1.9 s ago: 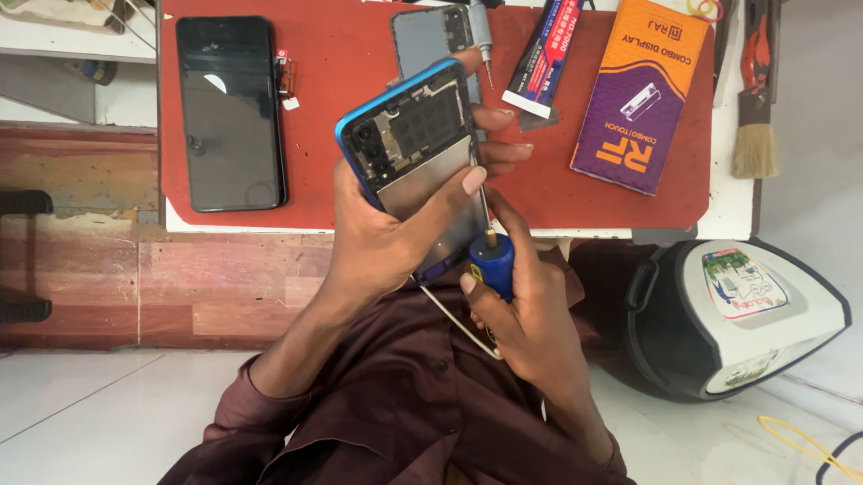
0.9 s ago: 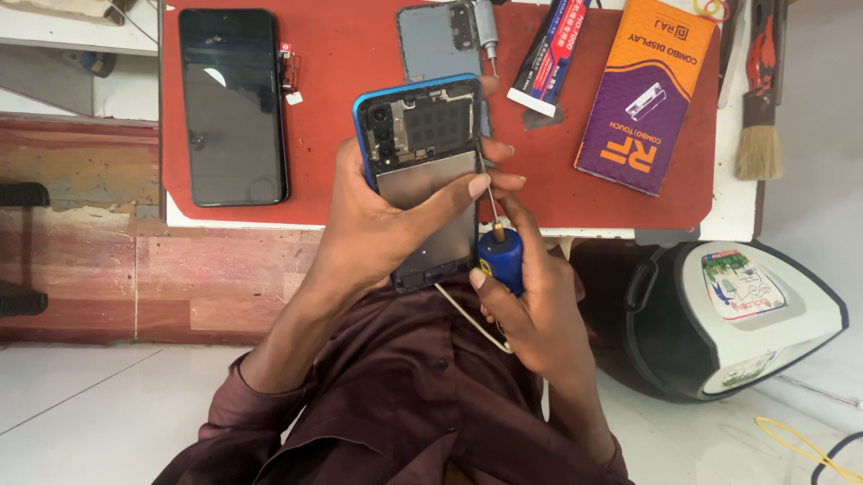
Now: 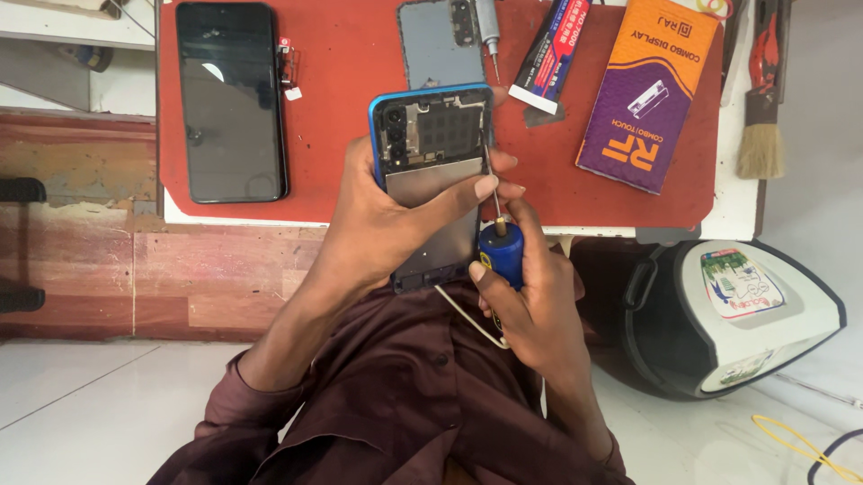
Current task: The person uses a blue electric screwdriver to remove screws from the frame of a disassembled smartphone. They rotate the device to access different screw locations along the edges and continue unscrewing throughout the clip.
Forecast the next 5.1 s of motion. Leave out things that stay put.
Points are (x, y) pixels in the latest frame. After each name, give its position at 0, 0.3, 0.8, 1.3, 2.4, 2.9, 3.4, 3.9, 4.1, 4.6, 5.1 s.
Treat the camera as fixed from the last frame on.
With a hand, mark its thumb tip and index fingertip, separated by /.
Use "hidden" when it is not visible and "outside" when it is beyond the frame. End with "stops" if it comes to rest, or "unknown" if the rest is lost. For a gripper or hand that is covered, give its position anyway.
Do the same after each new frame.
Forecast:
blue disassembled smartphone frame: (433, 186) (439, 193) (435, 189) (438, 192) (497, 108) (445, 74) (503, 96) (497, 79) (498, 76) (501, 69) (488, 66)
blue corded electric screwdriver: (503, 263) (506, 262) (505, 268) (505, 265) (554, 263) (459, 326) (451, 326) (454, 326) stops
left hand: (487, 183)/(493, 135) (488, 192)/(499, 129) (488, 191)/(498, 125) (489, 191)/(497, 122) (386, 128)/(443, 63) (349, 15)/outside (433, 16)/outside (438, 17)/(524, 21) (439, 4)/(532, 26) (461, 10)/(527, 19) (428, 7)/(527, 11)
right hand: (477, 268)/(508, 193) (480, 264)/(507, 189) (481, 275)/(504, 204) (482, 268)/(504, 200) (520, 232)/(571, 196) (430, 343)/(429, 280) (419, 334)/(405, 283) (425, 342)/(412, 298) (432, 332)/(423, 287) stops

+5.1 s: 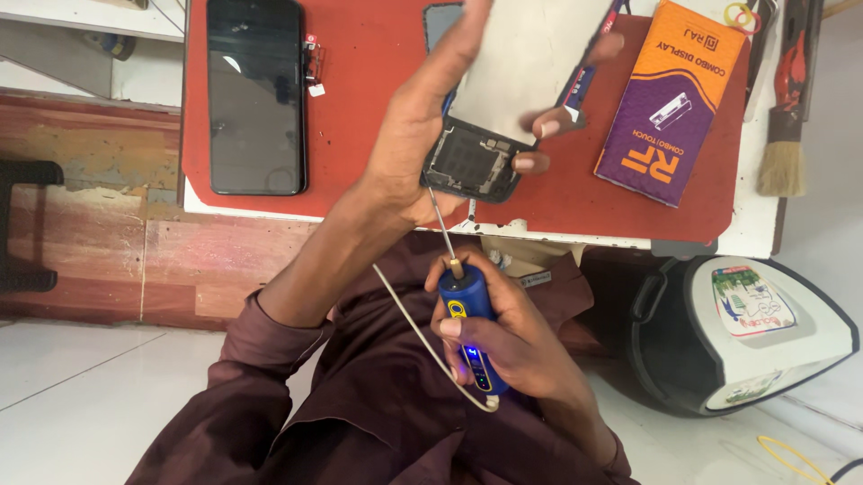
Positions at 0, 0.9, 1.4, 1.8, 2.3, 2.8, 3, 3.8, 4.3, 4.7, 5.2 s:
blue disassembled smartphone frame: (519, 66) (491, 69) (478, 66) (460, 67) (432, 72) (422, 68) (416, 68) (387, 70) (392, 68) (421, 77) (444, 87)
blue corded electric screwdriver: (471, 321) (470, 319) (464, 327) (463, 331) (465, 335) (463, 337) (463, 338) (464, 341) (465, 340) stops
left hand: (465, 5)/(562, 13) (418, 28)/(492, 25) (386, 27)/(487, 55) (371, 44)/(455, 39) (338, 58)/(462, 51) (332, 58)/(425, 34) (328, 48)/(431, 34) (330, 100)/(331, 30) (321, 76)/(359, 15) (338, 91)/(431, 43) (364, 94)/(402, 29)
right hand: (443, 324)/(433, 285) (440, 329)/(433, 286) (438, 331)/(431, 290) (436, 335)/(430, 295) (435, 338)/(429, 300) stops

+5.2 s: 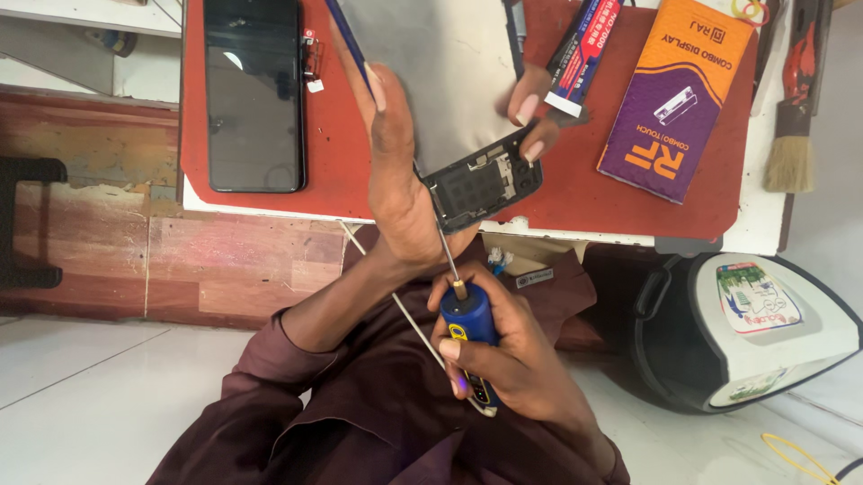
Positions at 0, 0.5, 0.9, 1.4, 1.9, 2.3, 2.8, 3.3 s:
blue disassembled smartphone frame: (448, 88) (462, 94) (460, 94) (458, 96) (474, 100) (481, 102) (588, 135) (672, 89)
blue corded electric screwdriver: (472, 335) (474, 327) (476, 331) (483, 329) (478, 329) (479, 327) (526, 334) (515, 338)
left hand: (366, 95)/(404, 27) (387, 105)/(392, 17) (372, 103)/(407, 22) (348, 83)/(481, 80) (367, 98)/(495, 90) (383, 86)/(476, 23) (575, 157)/(597, 66) (688, 143)/(725, 119)
right hand: (440, 344)/(437, 305) (442, 334)/(438, 299) (442, 337)/(439, 303) (451, 337)/(447, 301) (447, 336)/(441, 302) (446, 337)/(443, 302) (490, 352)/(499, 308) (475, 357)/(483, 319)

